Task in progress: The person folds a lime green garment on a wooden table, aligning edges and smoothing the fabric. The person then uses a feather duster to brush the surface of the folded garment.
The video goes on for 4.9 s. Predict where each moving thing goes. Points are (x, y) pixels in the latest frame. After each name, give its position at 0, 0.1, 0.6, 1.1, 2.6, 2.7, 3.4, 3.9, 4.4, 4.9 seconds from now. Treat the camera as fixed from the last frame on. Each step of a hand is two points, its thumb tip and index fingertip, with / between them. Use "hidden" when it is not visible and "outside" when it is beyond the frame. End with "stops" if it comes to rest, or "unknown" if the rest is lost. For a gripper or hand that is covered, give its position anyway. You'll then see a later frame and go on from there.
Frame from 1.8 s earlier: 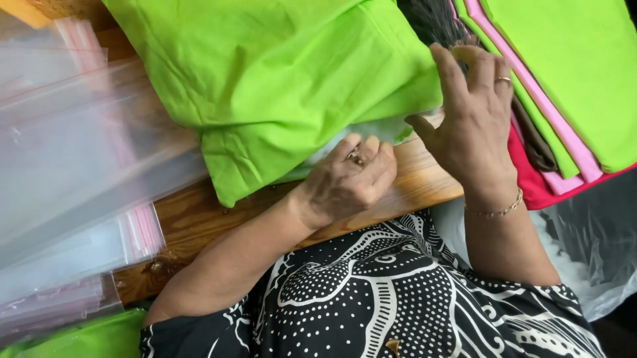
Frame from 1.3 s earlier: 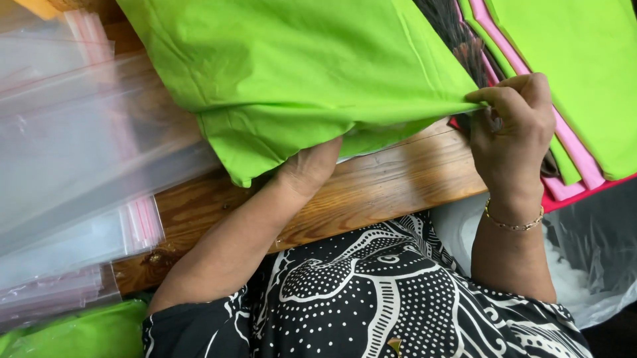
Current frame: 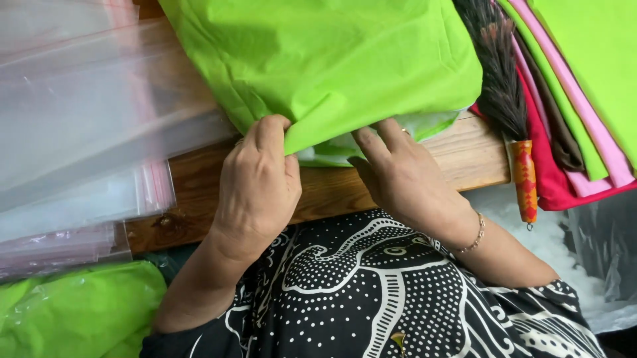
lime green stuffed cushion: (323, 45) (324, 47) (332, 59) (321, 60) (252, 54) (254, 53) (234, 56) (232, 61) (229, 60) (228, 70)
left hand: (281, 146)/(288, 129) (300, 151)/(301, 130) (366, 151)/(345, 109) (377, 143)/(377, 76) (281, 70)/(224, 30) (302, 63)/(253, 14) (348, 102)/(350, 49) (340, 113)/(347, 82) (337, 119)/(344, 82) (337, 124)/(343, 79)
right hand: (355, 162)/(353, 129) (334, 163)/(325, 139) (376, 177)/(396, 195) (353, 161)/(354, 163) unknown

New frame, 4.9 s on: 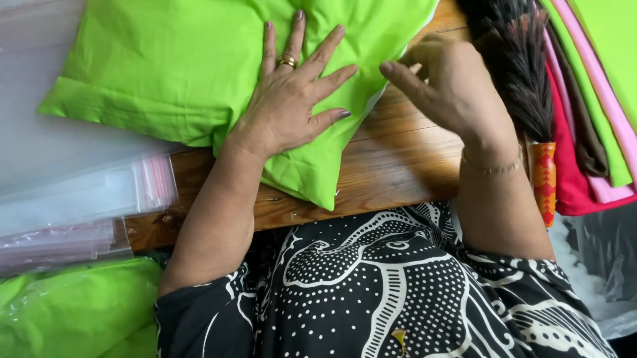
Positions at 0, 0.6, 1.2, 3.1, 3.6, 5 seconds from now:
lime green stuffed cushion: (234, 55) (244, 50) (257, 46) (271, 33) (261, 36) (274, 45)
left hand: (349, 118)/(358, 69) (361, 120)/(347, 103) (338, 179)/(327, 167) (331, 180)/(351, 152) (337, 177)/(355, 149) (361, 161)/(377, 160)
right hand: (382, 66)/(392, 80) (329, 197)/(331, 192) (366, 152)/(358, 145) unknown

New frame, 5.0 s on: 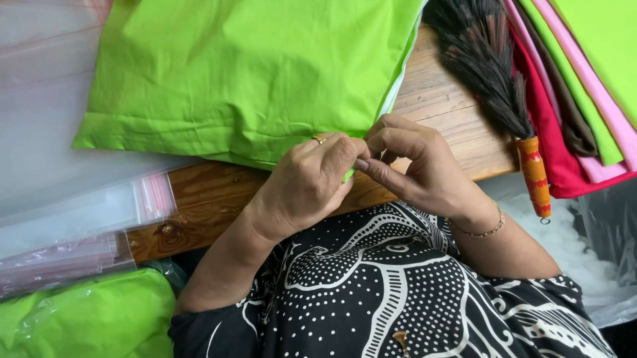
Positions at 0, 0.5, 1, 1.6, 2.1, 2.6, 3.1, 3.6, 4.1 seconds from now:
lime green stuffed cushion: (254, 55) (253, 57) (258, 61) (289, 66) (274, 80) (313, 81) (346, 82) (347, 86) (321, 105)
left hand: (349, 158)/(362, 156) (354, 176)/(358, 169) (365, 208)/(348, 215) (282, 163)/(281, 139) (311, 131)/(283, 84) (367, 179)/(377, 152) (333, 57)/(318, 8) (297, 74)/(320, 67) (305, 21)/outside
right hand: (357, 163)/(368, 166) (366, 173)/(372, 172) (415, 83)/(424, 92) (506, 56)/(512, 49) (378, 114)/(383, 70) unknown

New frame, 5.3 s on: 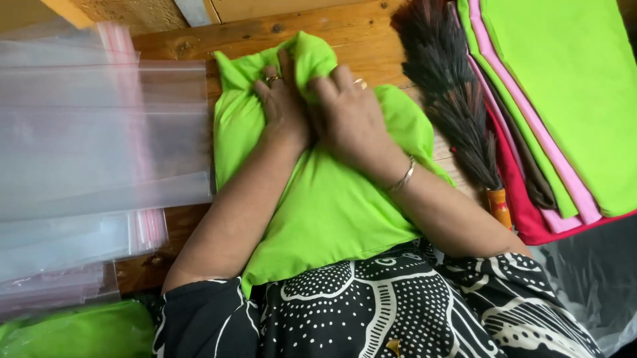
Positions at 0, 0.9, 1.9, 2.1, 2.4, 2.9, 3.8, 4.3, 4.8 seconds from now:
lime green stuffed cushion: (328, 164) (328, 155) (345, 125) (351, 135) (346, 130) (333, 147) (348, 153) (350, 136) (349, 140)
left hand: (313, 94)/(301, 58) (327, 96)/(313, 66) (284, 88)/(260, 89) (295, 88)/(245, 94) (340, 98)/(329, 56) (325, 112)/(317, 99) (326, 105)/(303, 76) (307, 100)/(272, 86) (333, 107)/(326, 88)
right hand: (319, 98)/(324, 82) (356, 53)/(354, 34) (435, 31)/(434, 45) (420, 65)/(433, 22) (365, 149)/(372, 109) (342, 134)/(336, 97) (417, 159)/(428, 147) (415, 44)/(425, 11) (368, 54)/(377, 32)

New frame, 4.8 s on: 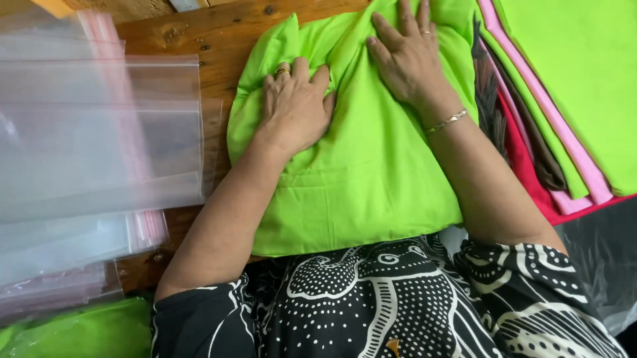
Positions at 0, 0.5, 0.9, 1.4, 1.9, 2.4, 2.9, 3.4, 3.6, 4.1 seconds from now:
lime green stuffed cushion: (348, 129) (343, 127) (341, 121) (339, 119) (342, 123) (333, 135) (335, 143) (343, 122) (333, 120) (349, 110)
left hand: (331, 95)/(324, 75) (282, 70)/(280, 51) (344, 102)/(316, 66) (322, 117)/(344, 74) (351, 113)/(339, 102) (331, 66)/(273, 23) (320, 54)/(281, 12) (269, 66)/(217, 14) (306, 83)/(263, 31) (299, 110)/(254, 133)
right hand: (366, 38)/(374, 13) (348, 46)/(366, 0) (392, 33)/(408, 22) (363, 29)/outside (372, 42)/(381, 34) (316, 106)/(332, 113) (319, 122)/(304, 90) (420, 16)/(444, 41) (403, 126)/(419, 59) unknown

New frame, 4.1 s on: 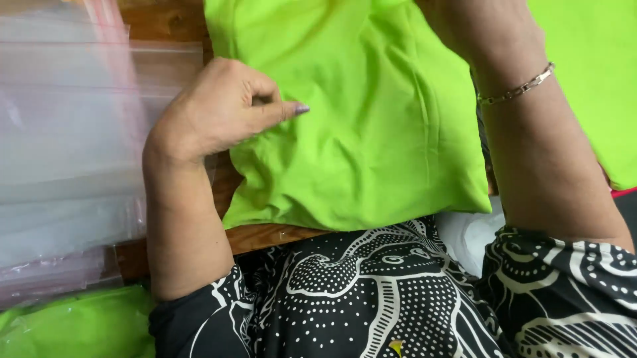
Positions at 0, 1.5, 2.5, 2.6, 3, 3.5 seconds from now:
lime green stuffed cushion: (353, 104) (358, 124) (354, 132) (353, 127) (352, 145) (335, 121)
left hand: (304, 103)/(258, 125) (340, 73)/(296, 33) (328, 79)/(315, 80) (326, 75)/(314, 84) (318, 82)/(320, 57) (237, 24)/(222, 41)

